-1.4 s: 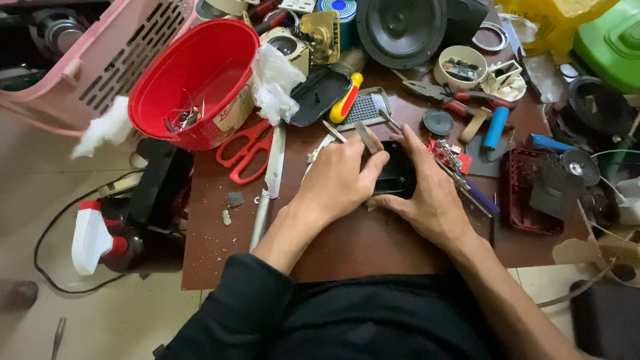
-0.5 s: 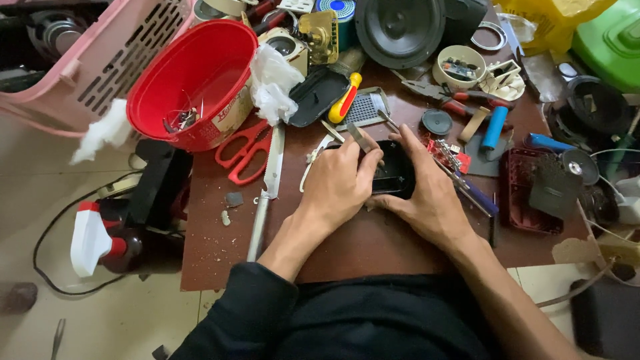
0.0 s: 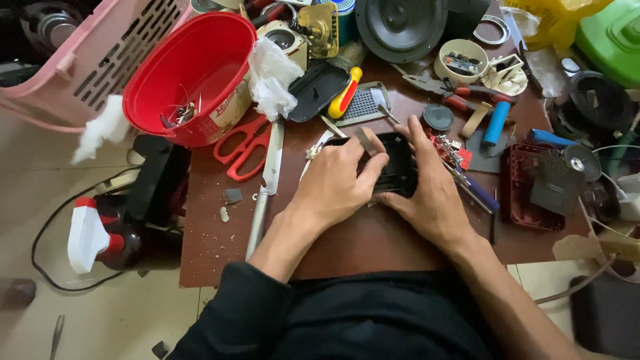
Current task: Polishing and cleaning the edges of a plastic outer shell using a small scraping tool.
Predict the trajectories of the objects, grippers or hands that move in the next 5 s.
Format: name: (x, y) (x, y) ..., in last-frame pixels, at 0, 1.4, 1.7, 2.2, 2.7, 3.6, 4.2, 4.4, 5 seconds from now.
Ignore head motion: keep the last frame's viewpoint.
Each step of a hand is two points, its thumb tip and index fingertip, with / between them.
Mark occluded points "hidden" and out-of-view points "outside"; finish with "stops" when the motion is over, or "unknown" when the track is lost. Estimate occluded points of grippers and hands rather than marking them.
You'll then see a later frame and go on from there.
metal tweezers: (367, 143) (356, 152) (364, 163) (363, 168) (360, 168) (363, 173) (349, 151) (356, 162) (350, 146)
left hand: (382, 158)/(380, 155) (383, 160)/(382, 157) (384, 171)/(383, 166) (383, 172)/(381, 167) (381, 173)/(380, 167) (381, 175)/(379, 172) (376, 156)/(371, 153) (382, 168)/(377, 163) (384, 155)/(376, 149)
right hand: (371, 199)/(413, 116) (367, 202)/(412, 113) (369, 202)/(412, 113) (375, 201)/(412, 115) (371, 201)/(410, 114) (372, 203)/(412, 115) (369, 203)/(411, 114) (370, 203)/(412, 113) (391, 168)/(398, 152)

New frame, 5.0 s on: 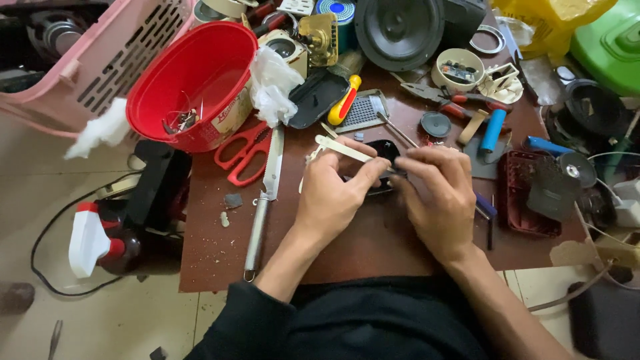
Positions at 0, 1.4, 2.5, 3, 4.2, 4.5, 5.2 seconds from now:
black plastic shell with round hole: (378, 165) (383, 173) (380, 179) (378, 177) (372, 175) stops
metal tweezers: (349, 152) (347, 144) (360, 176) (362, 181) (365, 187) (368, 192) (365, 193)
left hand: (382, 161)/(375, 155) (374, 148)/(367, 147) (374, 170)/(369, 167) (380, 174)/(376, 172) (378, 177)/(375, 175) (388, 182)/(383, 179) (381, 177)/(378, 178)
right hand: (390, 174)/(396, 158) (367, 194)/(396, 133) (365, 211)/(389, 152) (364, 209)/(390, 159) (364, 210)/(390, 158) (372, 199)/(389, 157) (371, 199)/(388, 157)

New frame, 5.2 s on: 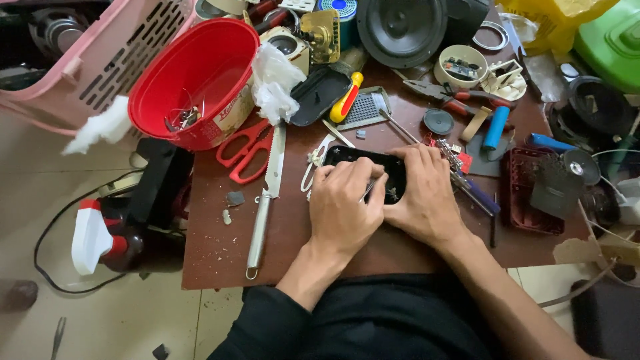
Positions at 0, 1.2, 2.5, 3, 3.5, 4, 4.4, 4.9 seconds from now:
black plastic shell with round hole: (372, 172) (373, 170) (372, 170) (372, 167) (379, 172) (376, 170) (379, 167) (397, 149)
metal tweezers: (367, 191) (371, 189) (369, 190) (380, 186) (364, 174) (371, 181) (365, 182) (349, 181)
left hand: (383, 175)/(380, 176) (391, 178)/(384, 176) (384, 177)/(380, 175) (385, 171)/(384, 173) (383, 162)/(376, 163) (388, 162)/(383, 166) (384, 162)/(380, 165) (359, 166)/(357, 167)
right hand: (373, 197)/(390, 156) (372, 200)/(389, 156) (372, 202)/(392, 157) (380, 190)/(393, 157) (374, 194)/(393, 157) (372, 198)/(393, 155) (368, 202)/(394, 151) (375, 176)/(433, 126)

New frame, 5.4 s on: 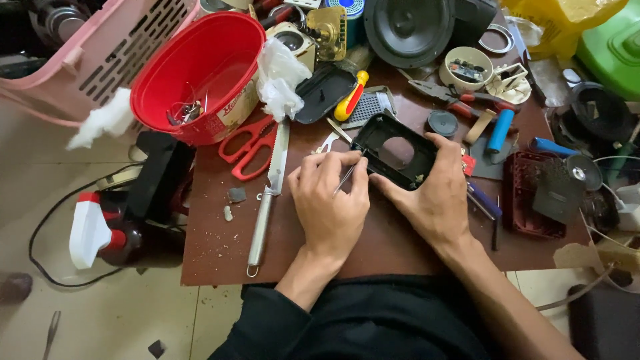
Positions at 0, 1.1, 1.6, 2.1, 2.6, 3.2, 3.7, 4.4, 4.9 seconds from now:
black plastic shell with round hole: (396, 151) (391, 156) (386, 128) (379, 128) (385, 126) (387, 125) (394, 130) stops
metal tweezers: (346, 177) (332, 159) (347, 184) (319, 176) (289, 167) (303, 170) (312, 171) (316, 168) (327, 168)
left hand: (362, 161)/(359, 165) (349, 154)/(343, 153) (364, 179)/(362, 175) (359, 174)/(360, 170) (308, 161)/(304, 155) (331, 157)/(329, 157) (345, 162)/(342, 161) (349, 162)/(341, 160) (351, 159)/(349, 160)
right hand: (377, 181)/(429, 132) (375, 188)/(421, 123) (377, 156)/(406, 133) (374, 155)/(395, 143) (378, 152)/(403, 131) (386, 151)/(423, 119) (360, 175)/(371, 151) (371, 164)/(373, 156) (392, 142)/(443, 121)

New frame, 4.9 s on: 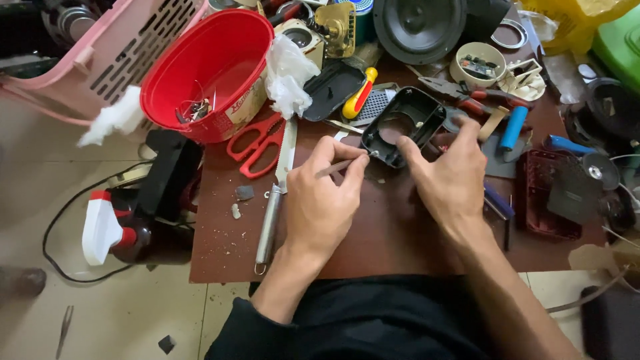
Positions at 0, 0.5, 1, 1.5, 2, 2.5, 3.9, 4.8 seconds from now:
black plastic shell with round hole: (403, 126) (380, 142) (412, 124) (407, 125) (403, 125) (398, 123) stops
metal tweezers: (337, 167) (333, 177) (327, 178) (351, 160) (356, 157) (351, 156) (331, 171) (354, 164)
left hand: (362, 158)/(359, 158) (352, 168)/(351, 170) (354, 166)/(352, 167) (367, 154)/(363, 154) (370, 155)/(365, 152) (366, 153)/(362, 152) (350, 162)/(348, 163) (363, 161)/(363, 158)
right hand: (402, 141)/(455, 119) (392, 156)/(414, 119) (404, 142)/(423, 128) (398, 147)/(415, 141) (393, 146)/(414, 128) (391, 146)/(412, 120) stops

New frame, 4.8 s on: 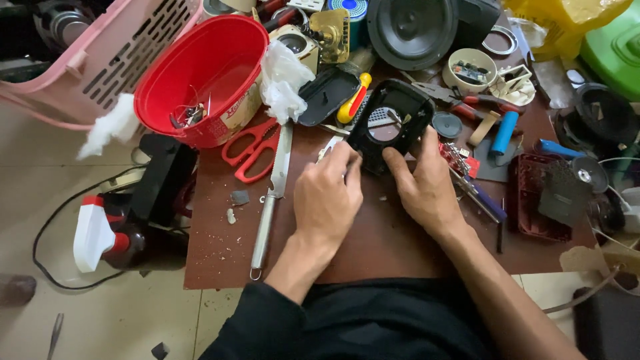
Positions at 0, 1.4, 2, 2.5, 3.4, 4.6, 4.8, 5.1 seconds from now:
metal tweezers: (348, 168) (362, 172) (362, 173) (352, 158) (360, 165) (351, 173) (332, 171) (314, 167)
left hand: (357, 164)/(357, 162) (377, 164)/(375, 164) (380, 164)/(377, 161) (363, 159)/(361, 154) (374, 165)/(375, 164) (365, 169)/(362, 169) (359, 162)/(353, 163) (337, 152)/(333, 156)
right hand: (384, 149)/(404, 120) (391, 143)/(401, 125) (397, 144)/(402, 135) (395, 142)/(398, 133) (397, 141)/(401, 130) (388, 143)/(404, 125) (394, 140)/(410, 121) (391, 144)/(408, 118)

